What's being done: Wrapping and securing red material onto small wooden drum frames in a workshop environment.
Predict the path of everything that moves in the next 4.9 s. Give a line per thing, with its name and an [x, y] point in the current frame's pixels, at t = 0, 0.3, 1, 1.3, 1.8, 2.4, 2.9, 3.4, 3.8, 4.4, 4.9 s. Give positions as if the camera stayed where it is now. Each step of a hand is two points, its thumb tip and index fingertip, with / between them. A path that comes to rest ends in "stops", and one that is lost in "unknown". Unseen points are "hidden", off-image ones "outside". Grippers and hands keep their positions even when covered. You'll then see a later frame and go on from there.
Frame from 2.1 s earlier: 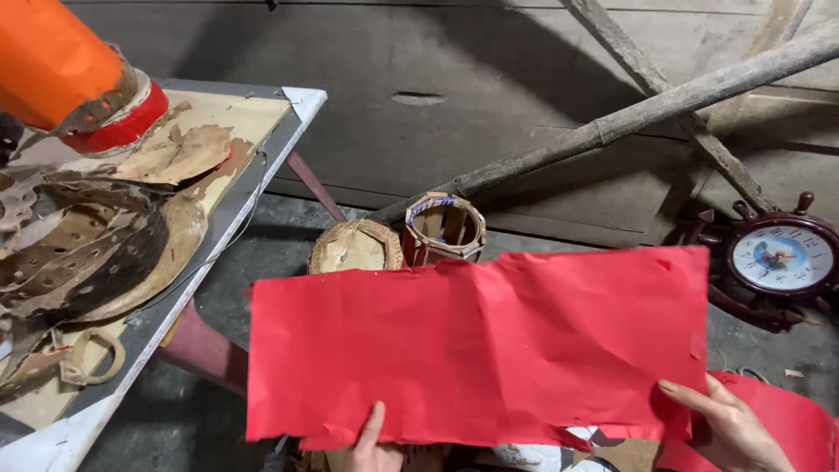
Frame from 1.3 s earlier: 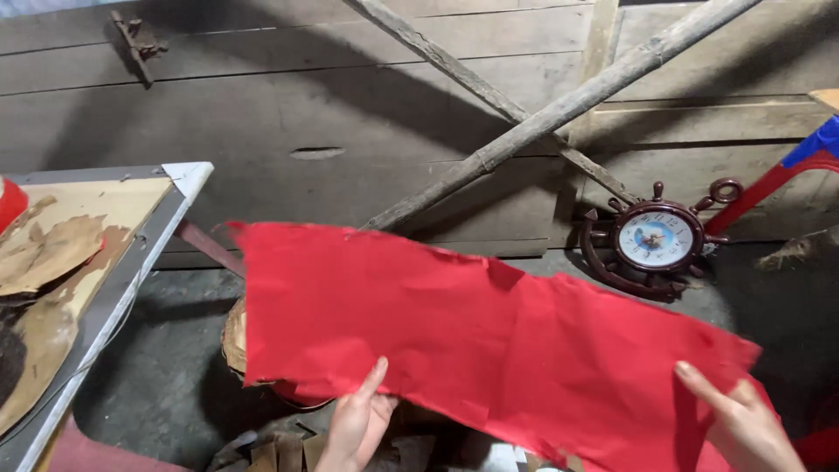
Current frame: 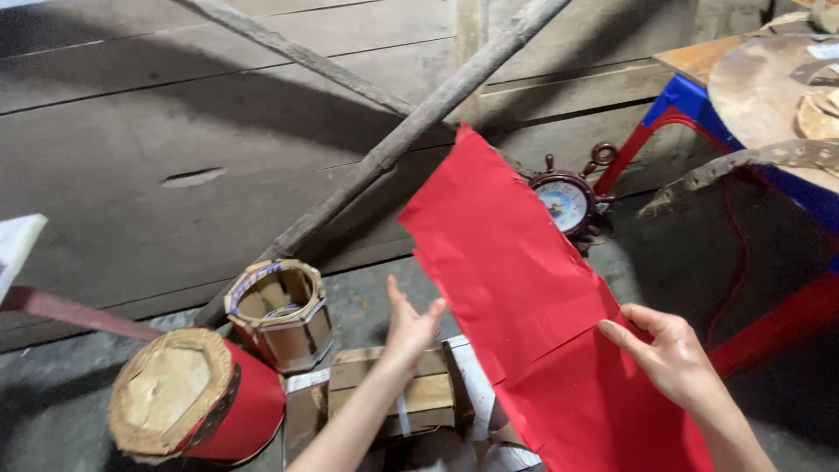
long red sheet: [551, 341] [545, 322] [507, 370] [502, 376] [515, 385] [511, 368] [496, 337] [497, 329] [489, 305] [492, 319] [491, 333]
left hand: [443, 300]/[388, 279] [586, 359]/[541, 305] [503, 386]/[510, 371] [498, 395]/[508, 393] [509, 394]/[528, 387] [505, 389]/[520, 373] [506, 363]/[509, 376] [489, 367]/[494, 379] [497, 365]/[491, 374] [487, 346]/[503, 372] [489, 349]/[507, 342]
right hand: [603, 328]/[623, 348] [583, 370]/[570, 348] [518, 422]/[513, 394] [520, 411]/[514, 388] [548, 397]/[539, 400] [523, 380]/[519, 375] [523, 375]/[517, 371] [514, 373]/[505, 365] [517, 371]/[509, 358] [527, 371]/[524, 353] [561, 352]/[560, 337]

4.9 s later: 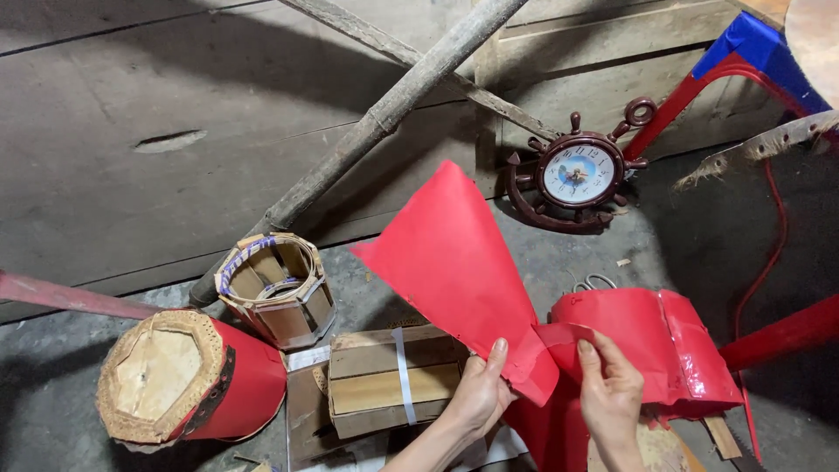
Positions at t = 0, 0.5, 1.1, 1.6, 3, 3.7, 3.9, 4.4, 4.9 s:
long red sheet: [505, 321] [509, 328] [546, 335] [559, 349] [604, 386] [599, 401] [592, 406] [580, 411] [572, 410]
left hand: [503, 340]/[522, 332] [495, 333]/[519, 332] [558, 362]/[551, 363] [520, 334]/[523, 346] [531, 353]/[538, 342] [529, 363]/[539, 353] [525, 359]/[531, 351] [521, 360]/[526, 360] [522, 356]/[525, 358]
right hand: [584, 345]/[583, 328] [556, 377]/[557, 334] [571, 366]/[605, 388] [572, 333]/[576, 352] [554, 319]/[565, 326] [561, 330]/[551, 343] [549, 342]/[539, 348] [551, 355]/[534, 350] [559, 354]/[545, 357]

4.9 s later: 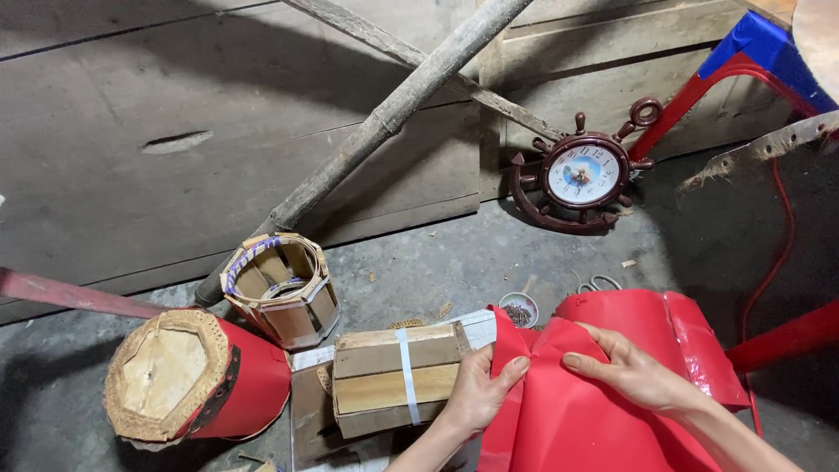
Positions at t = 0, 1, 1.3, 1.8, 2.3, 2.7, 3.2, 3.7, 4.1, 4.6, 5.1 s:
long red sheet: [577, 413] [569, 356] [584, 347] [579, 334] [581, 330] [588, 325] [579, 331] [613, 330] [613, 336] [630, 335] [621, 311]
left hand: [526, 358]/[529, 360] [505, 331]/[515, 341] [512, 330]/[518, 347] [506, 354]/[523, 357] [506, 350]/[524, 351] [508, 353]/[521, 351] [510, 361]/[520, 372] [512, 363]/[513, 360] [506, 359]/[511, 338] [517, 365]/[516, 340] [510, 360]/[517, 354]

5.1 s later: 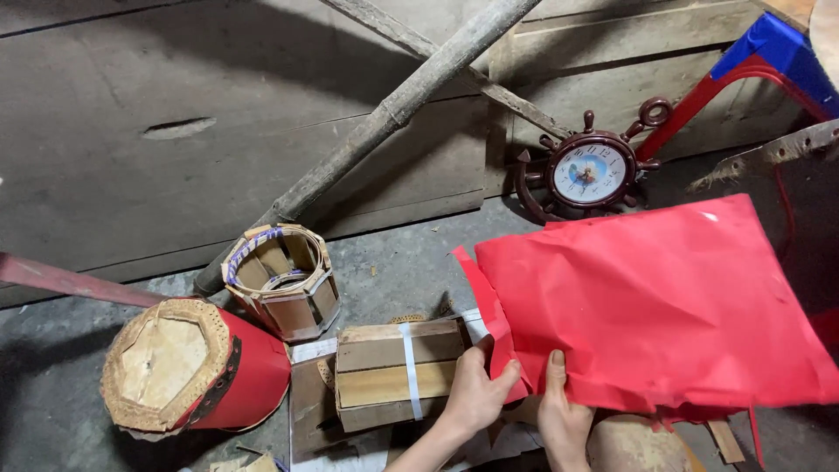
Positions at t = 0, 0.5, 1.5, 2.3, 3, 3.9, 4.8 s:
long red sheet: [629, 312] [584, 204] [539, 180] [536, 202] [531, 213] [570, 218] [469, 240]
left hand: [516, 359]/[523, 353] [477, 279]/[465, 265] [420, 264]/[415, 280] [433, 273]/[424, 291] [436, 265]/[427, 290] [430, 262]/[428, 281] outside
right hand: [559, 354]/[564, 351] [505, 286]/[508, 267] [465, 271]/[461, 274] [485, 277]/[474, 307] [507, 274]/[507, 267] [508, 301]/[521, 306] [564, 294]/[578, 277]

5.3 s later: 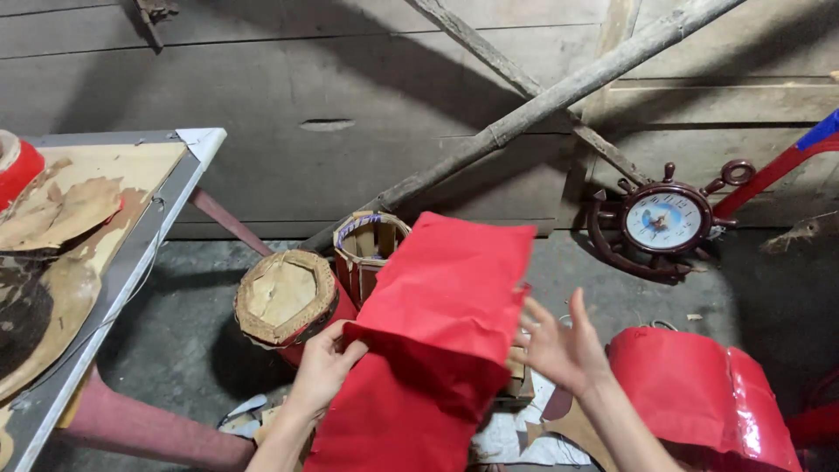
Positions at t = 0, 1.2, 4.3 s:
long red sheet: [426, 341] [469, 329] [336, 395]
wooden drum frame with white band: [516, 374] hidden [490, 354]
left hand: [366, 343]/[371, 330] [424, 364]/[424, 334] [293, 442]/[293, 417]
right hand: [575, 286]/[525, 296] [516, 373]/[508, 359] [549, 361]/[538, 364]

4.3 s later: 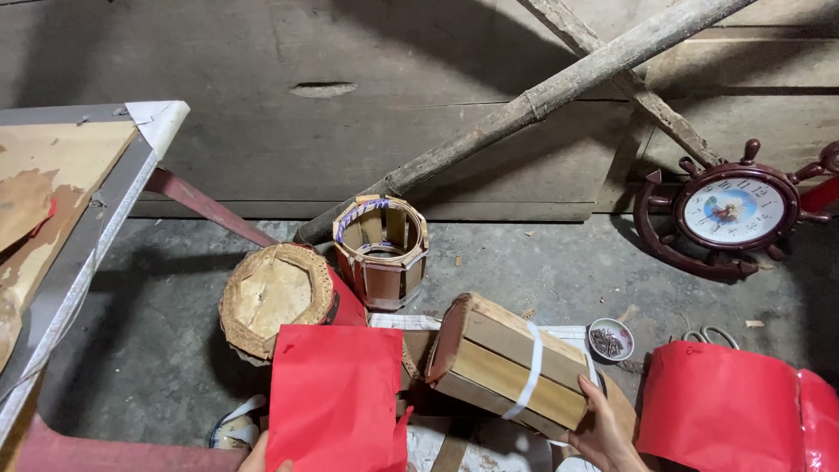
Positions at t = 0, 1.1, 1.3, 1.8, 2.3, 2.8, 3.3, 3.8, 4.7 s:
long red sheet: [338, 400] [429, 401] [417, 411] [399, 423] [411, 402] [411, 402] [411, 402] [380, 391] [382, 385]
wooden drum frame with white band: [511, 367] [536, 370] [521, 364] [496, 355] [503, 335] [481, 335] [481, 343] [463, 352] [470, 348]
left hand: [290, 454]/[291, 422] [422, 381]/[426, 341] [417, 381]/[415, 346] [418, 371]/[419, 318] [472, 294]/[454, 276] [452, 296]/[439, 278] [517, 361]/[509, 283] [481, 398]/[474, 327] [497, 384]/[480, 303]
right hand: [581, 378]/[566, 375] [613, 390]/[577, 380] [597, 384]/[588, 364] [553, 360]/[550, 357] [568, 352]/[548, 346] [533, 350]/[523, 350] [522, 363]/[522, 362] [505, 326]/[514, 315] [486, 333]/[500, 306]

